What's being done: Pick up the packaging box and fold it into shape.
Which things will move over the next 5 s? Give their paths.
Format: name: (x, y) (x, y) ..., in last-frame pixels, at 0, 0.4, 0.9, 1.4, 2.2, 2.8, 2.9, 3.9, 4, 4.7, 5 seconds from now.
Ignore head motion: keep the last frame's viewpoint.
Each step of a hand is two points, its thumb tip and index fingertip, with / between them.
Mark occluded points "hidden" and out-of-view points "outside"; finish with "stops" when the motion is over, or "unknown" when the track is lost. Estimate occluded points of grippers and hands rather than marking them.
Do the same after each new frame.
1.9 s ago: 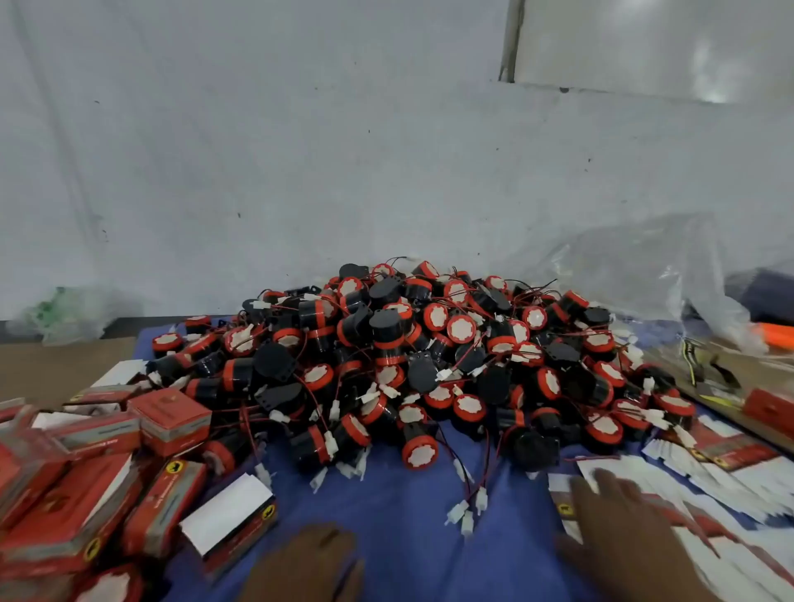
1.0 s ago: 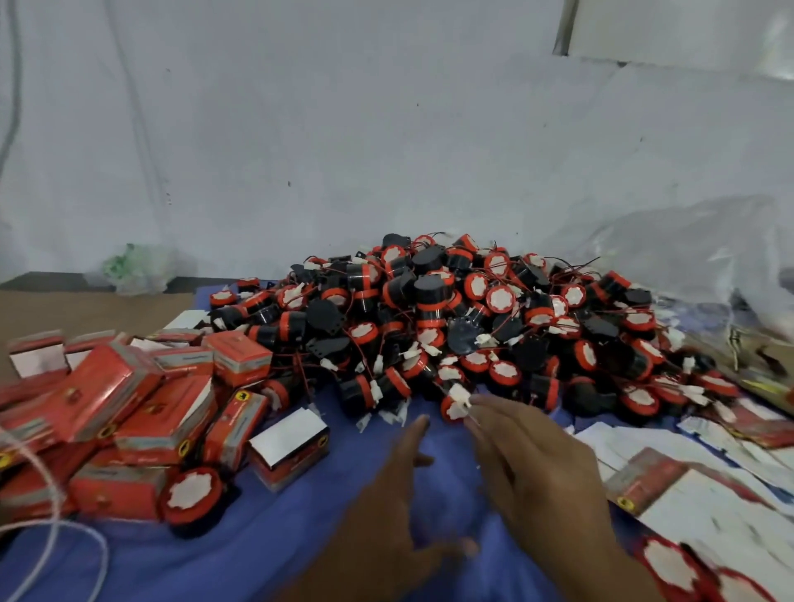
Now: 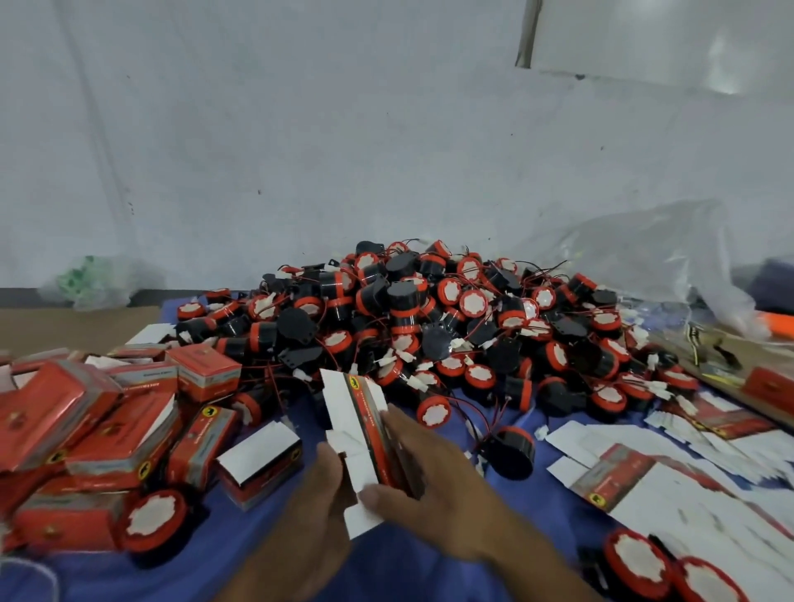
red and white packaging box: (365, 444) (370, 457) (387, 451) (400, 469) (387, 468) (396, 450) (397, 450) (388, 462) (388, 463) (388, 461) (377, 458)
left hand: (349, 451)/(393, 427) (377, 482)/(361, 406) (344, 454)/(353, 476) (389, 466)/(391, 436) (348, 427)/(370, 434) (423, 484)/(377, 403) (432, 493)/(390, 409) (411, 508)/(369, 419) (415, 500)/(370, 419) (423, 497)/(369, 415) (418, 488)/(355, 409)
right hand: (357, 483)/(363, 407) (367, 513)/(375, 443) (401, 443)/(391, 405) (407, 442)/(385, 428) (417, 422)/(377, 431) (398, 441)/(402, 422) (398, 440)/(402, 428) (387, 452)/(384, 413) (392, 448)/(384, 410) (399, 459)/(386, 421) (392, 454)/(381, 419)

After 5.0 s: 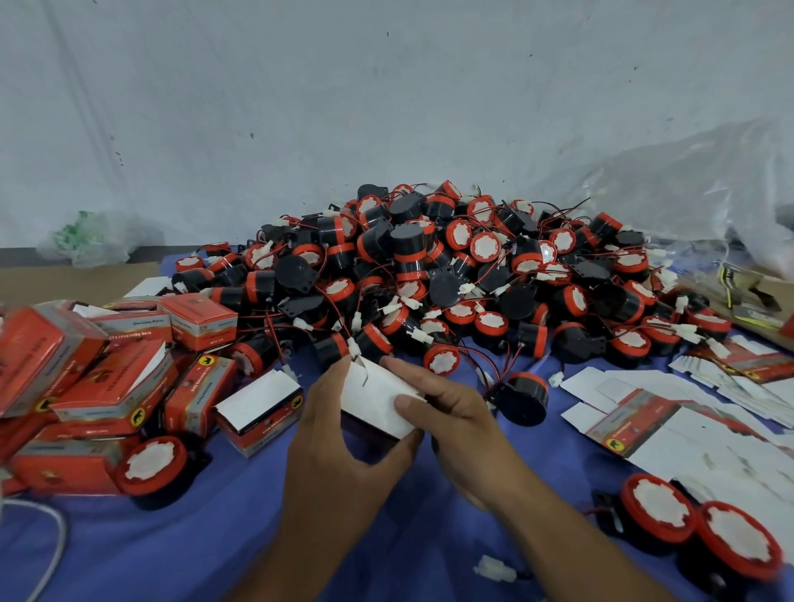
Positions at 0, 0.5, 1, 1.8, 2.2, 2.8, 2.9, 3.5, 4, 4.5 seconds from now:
red and white packaging box: (377, 403) (385, 416) (381, 425) (371, 389) (367, 394) (371, 392) (370, 391) (364, 393) (382, 408) (388, 400)
left hand: (421, 433)/(352, 353) (367, 385)/(353, 364) (352, 401)/(367, 400) (359, 372)/(356, 365) (346, 375)/(349, 367) (348, 372)/(350, 365) (345, 373)/(345, 365) (338, 374)/(345, 367) (374, 398)/(375, 374) (395, 434)/(367, 391)
right hand: (395, 400)/(382, 365) (408, 395)/(412, 387) (400, 400)/(409, 411) (389, 370)/(387, 382) (388, 371)/(388, 378) (385, 376)/(375, 382) (390, 373)/(382, 372) (384, 372)/(381, 370) (390, 389)/(373, 367) (395, 438)/(401, 393)

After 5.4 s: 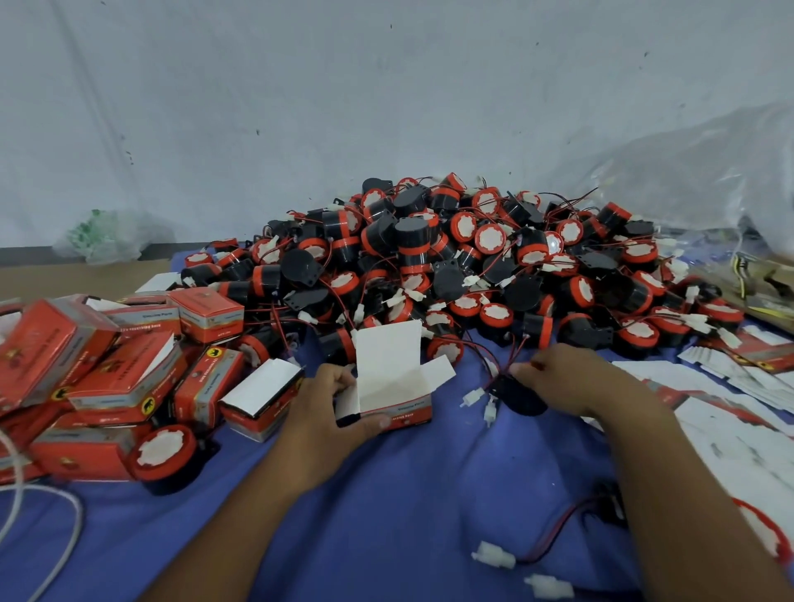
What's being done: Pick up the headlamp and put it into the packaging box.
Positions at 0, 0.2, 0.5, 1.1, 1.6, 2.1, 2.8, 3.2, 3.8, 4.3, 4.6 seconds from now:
red and white packaging box: (391, 387) (392, 387) (396, 392) (394, 405) (395, 383) (400, 418) (389, 401) (402, 402) (410, 394) (408, 398) (408, 402)
black and red headlamp: (521, 391) (509, 389) (518, 301) (401, 372) hidden hidden hidden hidden hidden hidden hidden
left hand: (386, 417)/(354, 385) (388, 421)/(360, 385) (392, 426)/(365, 384) (366, 386)/(380, 377) (388, 390)/(396, 398) (395, 403)/(400, 399) (374, 408)/(359, 365) (388, 397)/(395, 385) (391, 403)/(395, 389) (387, 410)/(396, 378) (391, 400)/(397, 374)
right hand: (509, 366)/(531, 379) (499, 398)/(503, 384) (482, 314)/(527, 301) (402, 391)/(395, 371) (385, 398)/(392, 396) (402, 370)/(388, 341) (381, 404)/(386, 418) (416, 390)/(412, 402) (423, 382)/(426, 343) (414, 403)/(405, 368) (406, 396)/(399, 374)

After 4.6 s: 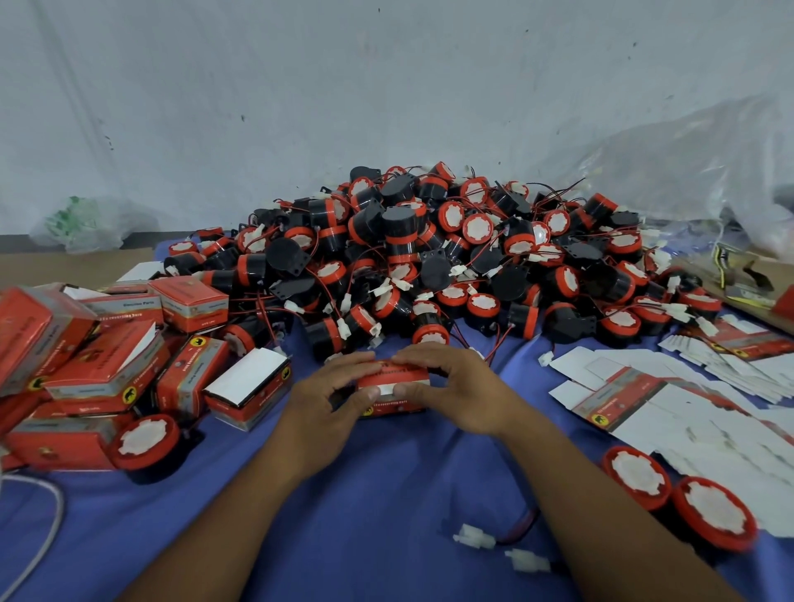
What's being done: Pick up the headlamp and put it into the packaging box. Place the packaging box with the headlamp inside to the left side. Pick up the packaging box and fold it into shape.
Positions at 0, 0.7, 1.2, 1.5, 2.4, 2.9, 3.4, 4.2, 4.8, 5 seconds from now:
red and white packaging box: (393, 390) (385, 390) (390, 385) (387, 389) (310, 320) (114, 306) stops
red and white packaging box: (628, 401) (628, 401) (628, 401) (628, 401) (628, 401) (605, 410) (529, 225) (366, 315) (389, 344) (390, 348)
left hand: (376, 388)/(383, 362) (377, 402)/(372, 366) (373, 392)/(382, 361) (374, 391)/(381, 355) (313, 344)/(291, 303) (59, 267)/(40, 219) (325, 338)/(323, 309) (344, 345)/(346, 333) (387, 361)/(405, 336) (393, 365)/(406, 327)
right hand: (391, 384)/(384, 362) (393, 386)/(376, 363) (398, 381)/(395, 377) (397, 376)/(387, 371) (433, 332)/(433, 330) (566, 411)/(580, 392) (578, 268)/(560, 270) (402, 353)/(388, 327) (369, 383)/(395, 307) (381, 386)/(405, 294)

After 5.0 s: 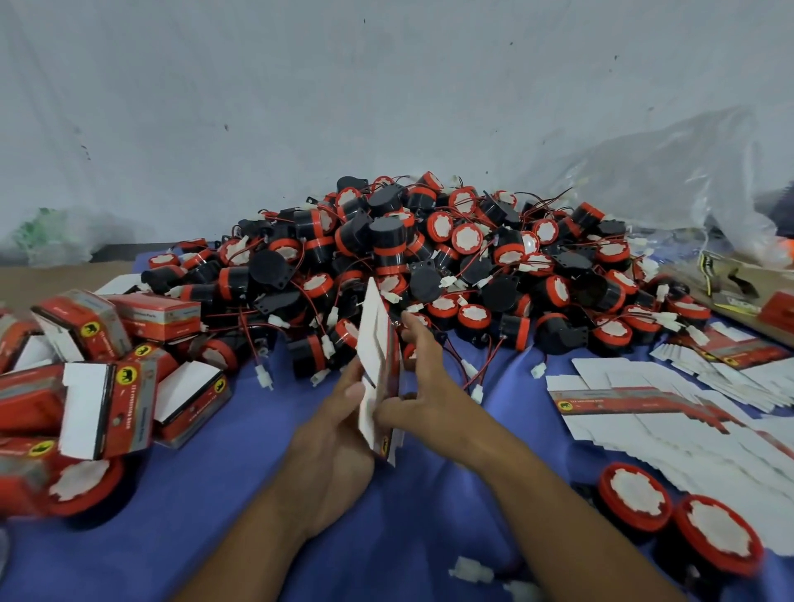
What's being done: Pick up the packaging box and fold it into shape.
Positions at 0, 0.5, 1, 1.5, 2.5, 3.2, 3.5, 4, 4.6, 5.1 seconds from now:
red and white packaging box: (378, 370) (400, 389) (358, 386) (343, 403) (356, 409) (364, 394) (359, 394) (362, 389) (361, 398) (369, 405)
left hand: (383, 387)/(395, 343) (441, 466)/(385, 335) (391, 397)/(348, 333) (317, 357)/(356, 353) (341, 383)/(360, 382) (352, 380)/(352, 350) (361, 384)/(342, 337) (394, 416)/(353, 351) (399, 418)/(350, 358) (400, 424)/(352, 355)
right hand: (371, 406)/(394, 309) (393, 382)/(373, 364) (371, 359)/(353, 386) (374, 376)/(362, 333) (374, 400)/(361, 367) (399, 341)/(361, 358) (375, 370)/(364, 353) (387, 338)/(385, 374) (373, 388)/(351, 352) (370, 384)/(358, 351)

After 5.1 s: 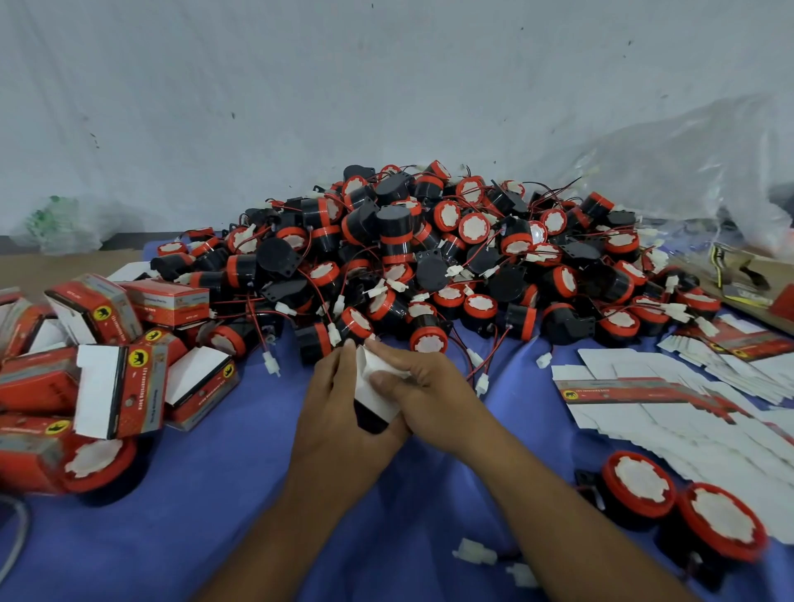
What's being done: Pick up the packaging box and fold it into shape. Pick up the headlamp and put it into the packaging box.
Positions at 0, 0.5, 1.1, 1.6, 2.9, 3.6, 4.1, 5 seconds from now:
red and white packaging box: (376, 389) (375, 386) (382, 394) (378, 409) (368, 376) (380, 377) (374, 375) (370, 392)
black and red headlamp: (428, 338) (428, 338) (428, 338) (428, 338) (428, 338) (427, 337) (499, 285) (395, 362)
left hand: (405, 409)/(358, 341) (402, 409)/(360, 341) (414, 414)/(367, 344) (371, 396)/(377, 354) (361, 424)/(338, 377) (369, 411)/(367, 403) (380, 429)/(363, 372) (374, 418)/(366, 377)
right hand: (377, 370)/(365, 337) (377, 362)/(366, 332) (382, 374)/(363, 349) (370, 400)/(361, 380) (400, 397)/(398, 353) (432, 361)/(429, 305) (495, 259)/(495, 258) (373, 381)/(381, 342)

